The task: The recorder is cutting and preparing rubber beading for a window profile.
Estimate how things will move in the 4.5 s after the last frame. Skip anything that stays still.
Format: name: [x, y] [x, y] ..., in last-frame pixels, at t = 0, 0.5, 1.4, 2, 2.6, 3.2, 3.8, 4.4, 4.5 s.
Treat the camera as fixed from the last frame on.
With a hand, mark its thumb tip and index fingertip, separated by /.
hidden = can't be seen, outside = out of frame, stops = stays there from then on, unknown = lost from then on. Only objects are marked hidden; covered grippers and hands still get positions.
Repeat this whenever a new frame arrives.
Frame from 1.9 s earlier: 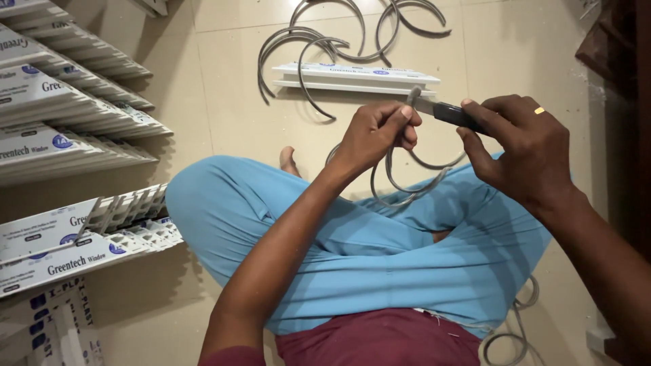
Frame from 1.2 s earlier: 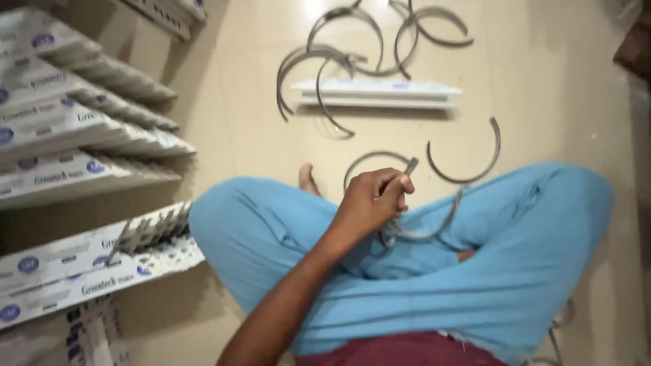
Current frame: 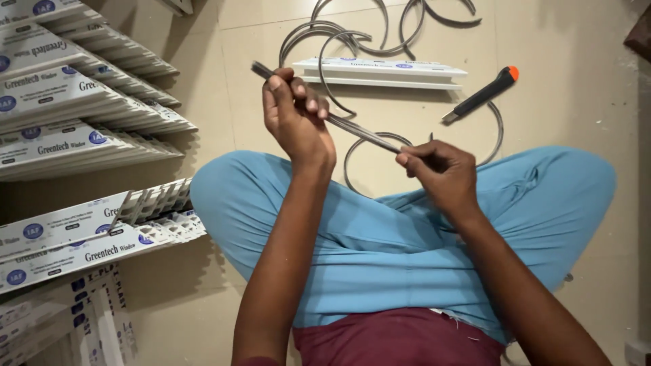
bunch of grey rubber beading strips: [351, 127] [413, 133] [431, 150] [433, 151] [434, 148] [451, 145] [457, 153] [458, 154] [462, 158]
left hand: [271, 80]/[290, 76] [419, 125]/[436, 91] [427, 152]/[429, 153] [421, 153]/[422, 152] [424, 153]/[421, 153] [410, 72]/[411, 60] [447, 155]/[451, 147] [450, 148]/[459, 141] [449, 150]/[460, 143]
right hand: [402, 157]/[402, 151] [425, 140]/[418, 133] [442, 161]/[437, 151] [449, 156]/[447, 146] [451, 150]/[448, 142] [460, 149]/[461, 143] [464, 152]/[466, 144] [464, 166]/[463, 152] [466, 168]/[463, 152]

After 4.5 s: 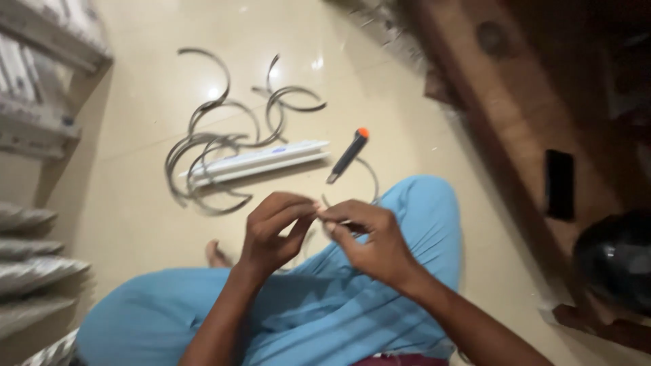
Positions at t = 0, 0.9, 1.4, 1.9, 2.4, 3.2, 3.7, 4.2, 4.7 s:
black utility knife with orange cap: [348, 156] [348, 156] [348, 156] [342, 179] [338, 189] [324, 174] [433, 95] [366, 153] [366, 153]
bunch of grey rubber beading strips: [323, 218] [321, 226] [312, 217] [299, 222] [298, 228] [301, 212] [296, 230] [268, 219] [260, 205]
left hand: [312, 214]/[314, 208] [318, 224]/[320, 213] [313, 212]/[321, 213] [299, 204]/[316, 208] [299, 201]/[314, 207] [301, 189]/[313, 198] [297, 211]/[309, 210] [255, 184]/[264, 171] [273, 199]/[260, 183]
right hand: [331, 224]/[324, 212] [327, 227]/[327, 216] [337, 194]/[335, 183] [350, 184]/[347, 176] [341, 200]/[335, 181] [321, 185]/[324, 169] [425, 111]/[433, 102] [314, 212]/[310, 193] [376, 142]/[379, 140]

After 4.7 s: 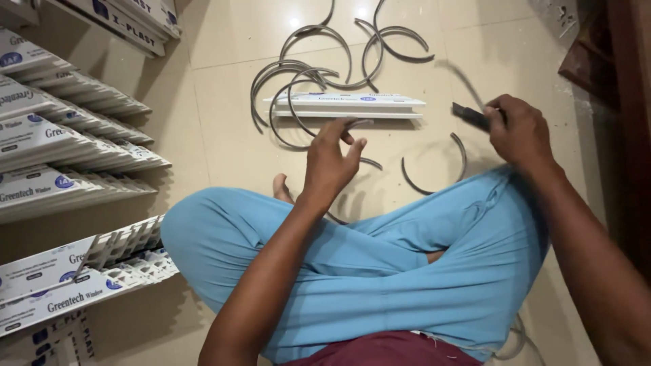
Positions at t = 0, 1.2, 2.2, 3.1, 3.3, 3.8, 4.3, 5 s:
bunch of grey rubber beading strips: [346, 142] [360, 150] [227, 121] [309, 113] [269, 96] [231, 97] [221, 95] [153, 38]
curved grey rubber beading strip: [448, 187] [388, 145] hidden hidden hidden hidden hidden hidden
curved grey rubber beading strip: [384, 46] [384, 46] [384, 46] [384, 46] [384, 46] [384, 46] [384, 46] [402, 15]
curved grey rubber beading strip: [380, 33] [380, 33] [380, 33] [380, 33] [380, 33] [380, 33] [380, 33] [407, 9]
left hand: [361, 141]/[353, 120] [365, 127]/[369, 136] [214, 93]/[212, 71] [318, 91]/[317, 84] [283, 85]/[287, 80] [234, 93]/[237, 87] [226, 84]/[231, 84] [148, 24]/[151, 28]
right hand: [486, 112]/[488, 111] [387, 130]/[387, 120] [313, 156]/[310, 153] [342, 141]/[341, 116] [349, 123]/[342, 101] [400, 49]/[387, 49] [300, 122]/[296, 104] [392, 36]/[396, 11]

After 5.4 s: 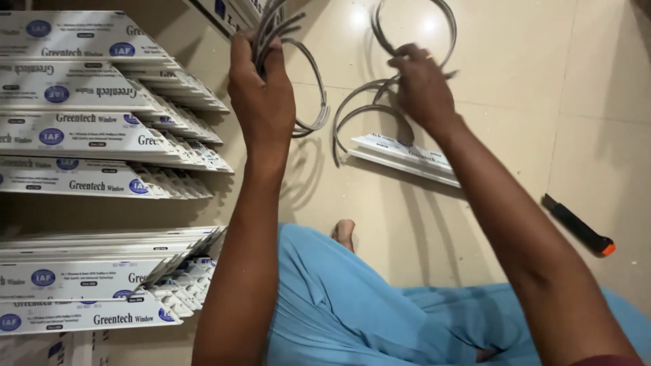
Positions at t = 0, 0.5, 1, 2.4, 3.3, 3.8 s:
short white window profile: [422, 165] [422, 165] [422, 165] [422, 165] [422, 165] [399, 159]
bunch of grey rubber beading strips: [273, 51] [269, 56] [280, 51] [315, 65] [316, 69] [384, 56]
curved grey rubber beading strip: [384, 41] [392, 52] [394, 35] [535, 75] stops
curved grey rubber beading strip: [366, 108] [366, 108] [366, 108] [366, 108] [465, 55] [500, 44]
curved grey rubber beading strip: [361, 88] [361, 88] [362, 56] [522, 55] [522, 55] hidden
curved grey rubber beading strip: [429, 86] [429, 86] [429, 86] [419, 22] hidden hidden
curved grey rubber beading strip: [453, 30] [453, 30] [453, 30] [434, 25] hidden hidden
left hand: [274, 44]/[270, 41] [273, 47]/[269, 45] [280, 50]/[272, 43] [316, 58]/[309, 54] [318, 63]/[312, 61] [382, 68]/[380, 56]
right hand: [405, 75]/[394, 65] [393, 75]/[388, 67] [401, 67]/[386, 52] [429, 61]/[440, 46] [490, 72]/[514, 31] [440, 207]/[448, 172]

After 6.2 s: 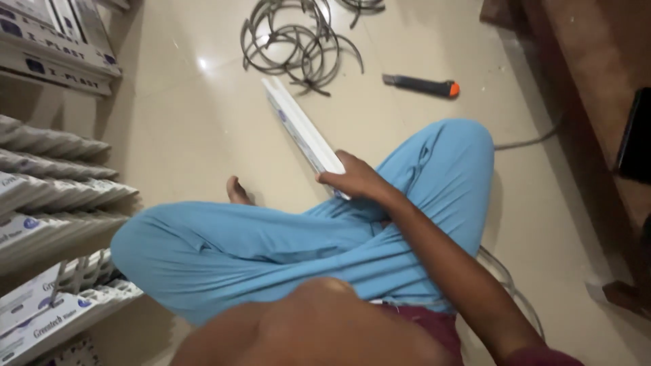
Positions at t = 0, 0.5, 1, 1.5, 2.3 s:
black utility knife with orange cap: [422, 86] [422, 86] [413, 97] [407, 88] [424, 82]
short white window profile: [305, 137] [310, 170] [306, 175] [315, 176] [317, 174]
left hand: [348, 355]/[355, 327] [326, 175]/[309, 169] [322, 181]/[306, 173] [324, 185]/[311, 177] [327, 173]/[311, 167]
right hand: [323, 181]/[332, 163] [328, 229]/[331, 194] [410, 117]/[414, 92] [408, 94]/[413, 90] [422, 100]/[426, 66]

